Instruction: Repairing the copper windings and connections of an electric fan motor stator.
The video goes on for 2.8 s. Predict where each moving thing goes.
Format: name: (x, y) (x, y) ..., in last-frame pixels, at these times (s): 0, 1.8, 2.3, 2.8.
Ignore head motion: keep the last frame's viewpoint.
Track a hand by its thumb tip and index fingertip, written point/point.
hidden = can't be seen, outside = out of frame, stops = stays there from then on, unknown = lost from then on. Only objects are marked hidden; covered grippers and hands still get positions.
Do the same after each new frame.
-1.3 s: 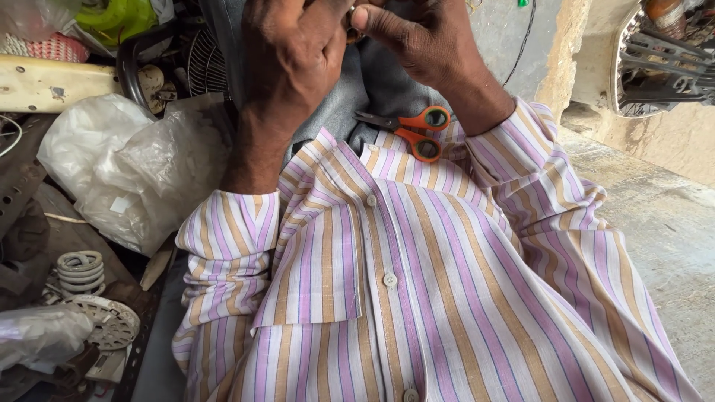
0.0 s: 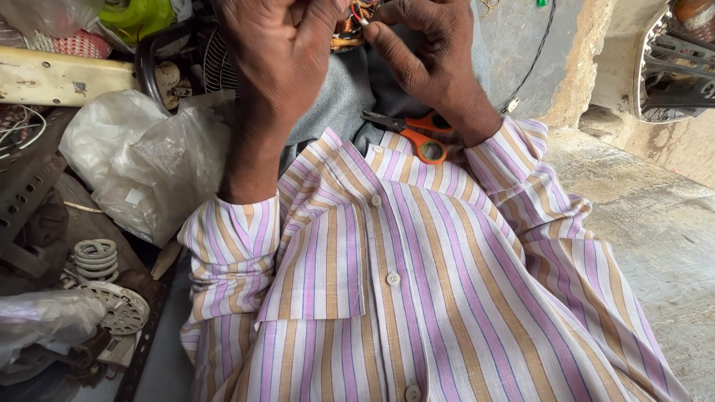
right hand: (371, 32)/(376, 24) outside outside/(369, 14) outside

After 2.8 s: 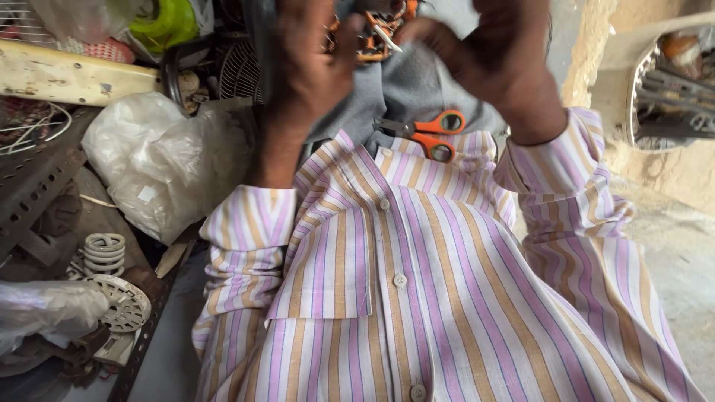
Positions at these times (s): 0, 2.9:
left hand: (355, 18)/outside (400, 21)/(427, 9)
right hand: outside/(450, 4) (386, 42)/(394, 38)

